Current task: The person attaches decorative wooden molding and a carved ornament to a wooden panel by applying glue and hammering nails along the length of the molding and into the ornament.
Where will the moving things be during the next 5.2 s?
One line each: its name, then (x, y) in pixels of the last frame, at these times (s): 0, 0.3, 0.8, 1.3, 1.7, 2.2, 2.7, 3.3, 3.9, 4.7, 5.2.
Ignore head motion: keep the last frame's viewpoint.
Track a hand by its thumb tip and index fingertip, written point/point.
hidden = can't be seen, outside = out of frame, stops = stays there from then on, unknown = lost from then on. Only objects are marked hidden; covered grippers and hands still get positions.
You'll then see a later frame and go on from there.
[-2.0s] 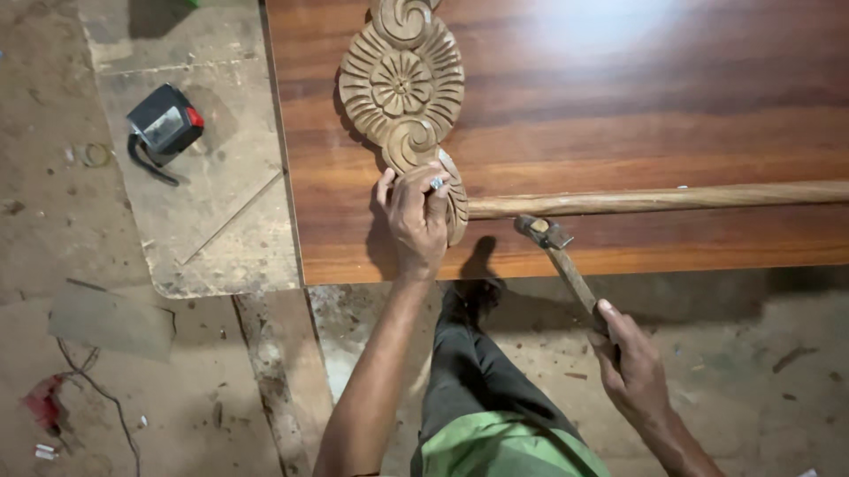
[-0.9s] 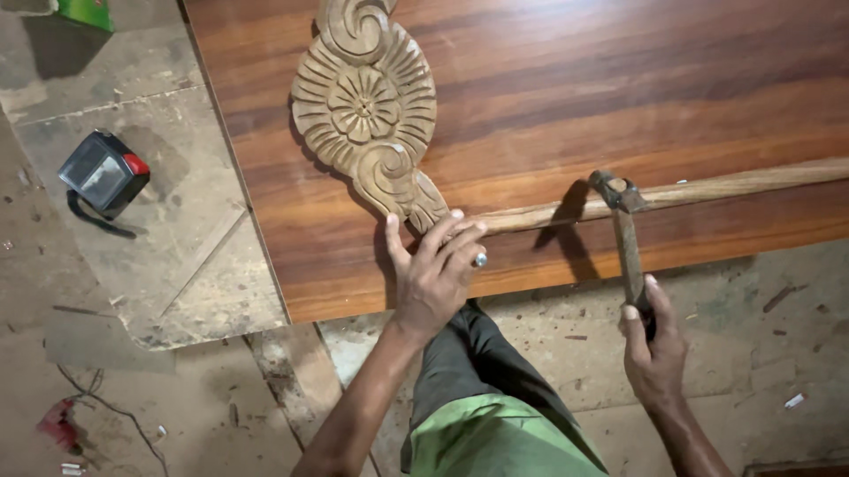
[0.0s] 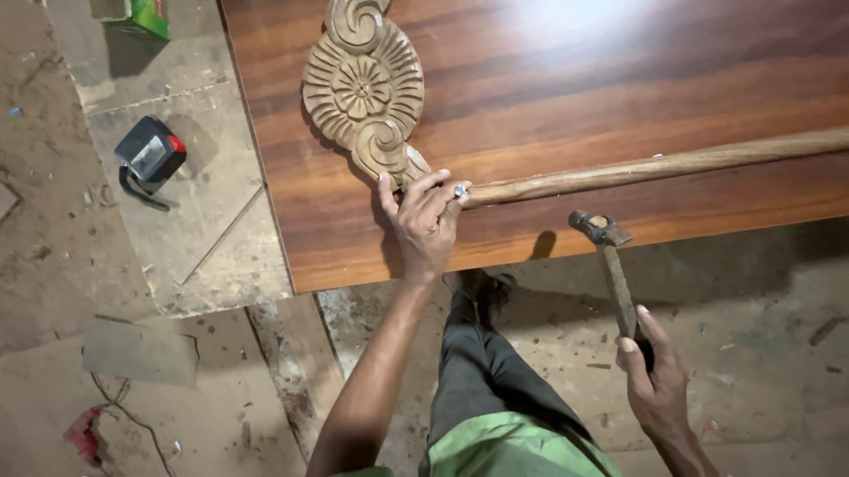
hammer with wooden handle: (618, 285) (615, 288) (580, 274) (668, 326) (581, 228) (578, 241) (548, 242) (538, 236) (544, 221) (524, 225) (803, 378)
left hand: (466, 194)/(466, 184) (466, 194)/(464, 183) (466, 192)/(467, 182) (467, 189)/(473, 178) (456, 189)/(456, 180) (465, 186)/(463, 178) (464, 186)/(470, 177) (463, 191)/(467, 177) (460, 189)/(461, 176) (381, 215)/(386, 202) (759, 294)/(761, 287)
right hand: (625, 346)/(641, 311) (625, 348)/(640, 313) (609, 336)/(621, 298) (616, 316)/(614, 294) (620, 315)/(620, 259) (610, 319)/(616, 264) (583, 303)/(584, 259) (594, 297)/(583, 251) (591, 293)/(577, 240) (572, 289)/(560, 244) (807, 426)/(819, 397)

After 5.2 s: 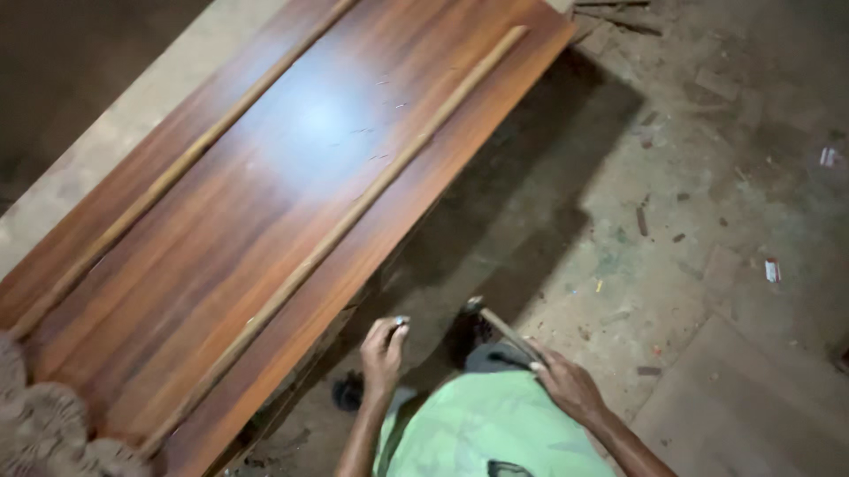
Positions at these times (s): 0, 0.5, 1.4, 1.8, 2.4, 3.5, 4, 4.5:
hammer with wooden handle: (509, 334) (581, 196) (612, 76) (601, 39) outside outside outside outside
left hand: (401, 326)/(401, 320) (481, 157)/(483, 148) (495, 65)/(492, 62) (499, 85)/(493, 81) (495, 63)/(488, 64) (493, 56)/(487, 58) stops
right hand: (533, 365)/(530, 336) (597, 225)/(600, 202) (637, 89)/(625, 77) (629, 53)/(613, 34) outside outside outside outside

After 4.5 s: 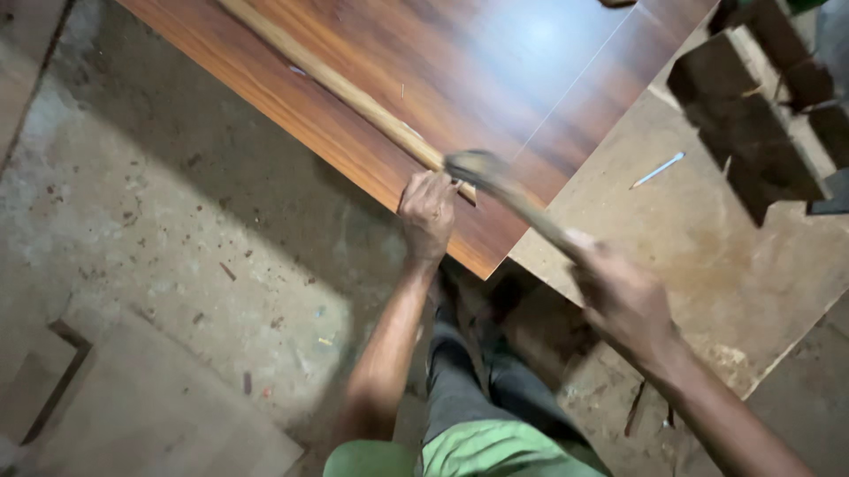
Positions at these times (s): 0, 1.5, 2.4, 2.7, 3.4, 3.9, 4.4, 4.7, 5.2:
hammer with wooden handle: (537, 220) (527, 211) (521, 209) (548, 212) (613, 288) (616, 230) (663, 157) (679, 107) outside
left hand: (455, 183)/(452, 173) (452, 180)/(453, 165) (453, 175)/(450, 164) (459, 177)/(454, 166) (490, 83)/(491, 71) (588, 2)/outside (590, 6)/(589, 0) (593, 6)/outside (599, 2)/outside
right hand: (579, 272)/(569, 238) (575, 271)/(564, 232) (566, 270)/(560, 222) (574, 263)/(580, 225) (615, 338)/(632, 307) (599, 284)/(624, 263) (645, 222)/(678, 189) (659, 181)/(701, 140) (718, 117)/(767, 60)

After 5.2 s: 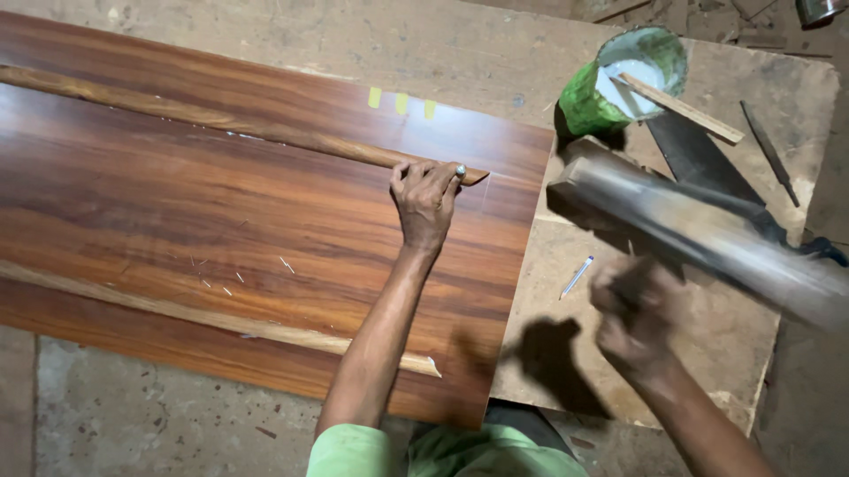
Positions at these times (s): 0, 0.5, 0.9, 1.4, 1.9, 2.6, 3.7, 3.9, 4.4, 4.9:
hammer with wooden handle: (657, 252) (585, 215) (552, 226) (642, 234) (578, 285) (492, 310) stops
left hand: (461, 172)/(456, 168) (451, 170)/(450, 167) (458, 172)/(455, 165) (460, 172)/(458, 166) (456, 168)/(457, 162) (361, 402)/(358, 392) outside outside outside (182, 375)/(230, 338)
right hand: (586, 270)/(598, 227) (593, 276)/(613, 232) (568, 288)/(583, 244) (562, 264)/(566, 219) (596, 337)/(607, 300) (494, 349)/(490, 330) (106, 237)/(101, 203) (133, 232)/(133, 207) (134, 321)/(147, 302) (300, 360)/(342, 361)

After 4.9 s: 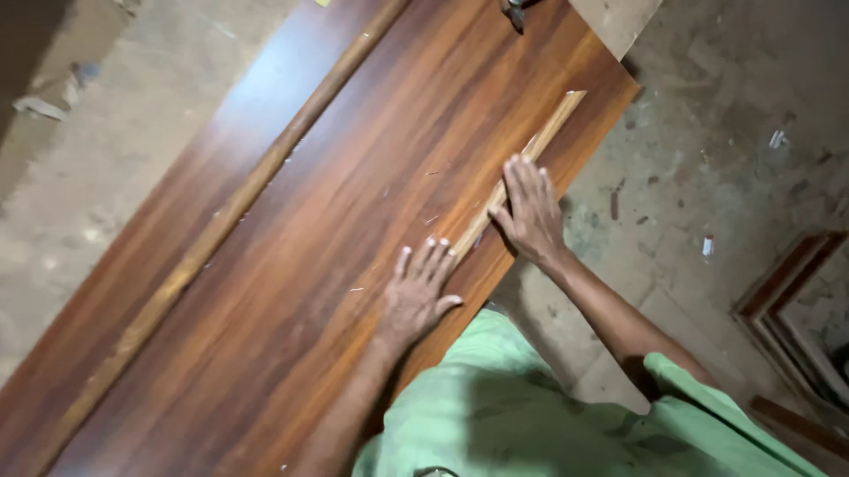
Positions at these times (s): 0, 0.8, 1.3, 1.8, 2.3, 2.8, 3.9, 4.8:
left hand: (460, 304)/(446, 252) (451, 297)/(438, 246) (450, 294)/(431, 249) (423, 244)/(401, 195) (418, 276)/(398, 229) (428, 343)/(401, 306) (341, 313)/(290, 307) (388, 306)/(347, 297)
right hand: (490, 206)/(510, 164) (471, 219)/(481, 171) (442, 231)/(450, 191) (477, 209)/(476, 174) (433, 240)/(415, 208) (445, 266)/(431, 236) (459, 234)/(444, 206) (452, 270)/(419, 239)

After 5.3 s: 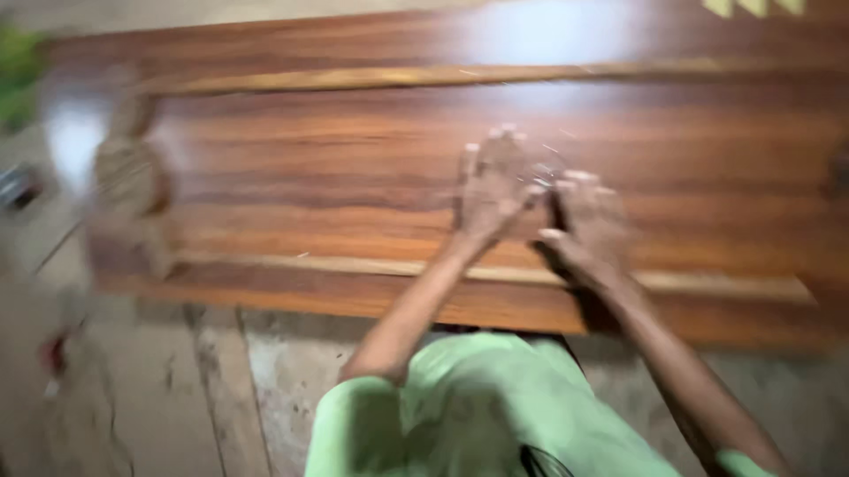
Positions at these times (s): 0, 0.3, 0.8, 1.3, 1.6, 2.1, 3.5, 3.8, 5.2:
bunch of small nails: (544, 176) hidden hidden hidden hidden (530, 181) (508, 184) (456, 187) hidden
left hand: (537, 193)/(516, 142) (528, 158)/(500, 101) (145, 177)/(122, 163) (272, 145)/(273, 123) (422, 179)/(432, 162) (525, 155)/(547, 173) (523, 143)/(541, 173) (502, 136)/(516, 168) (19, 87)/(23, 83)
right hand: (554, 232)/(573, 188) (509, 165)/(520, 117) (519, 175)/(526, 154) unknown

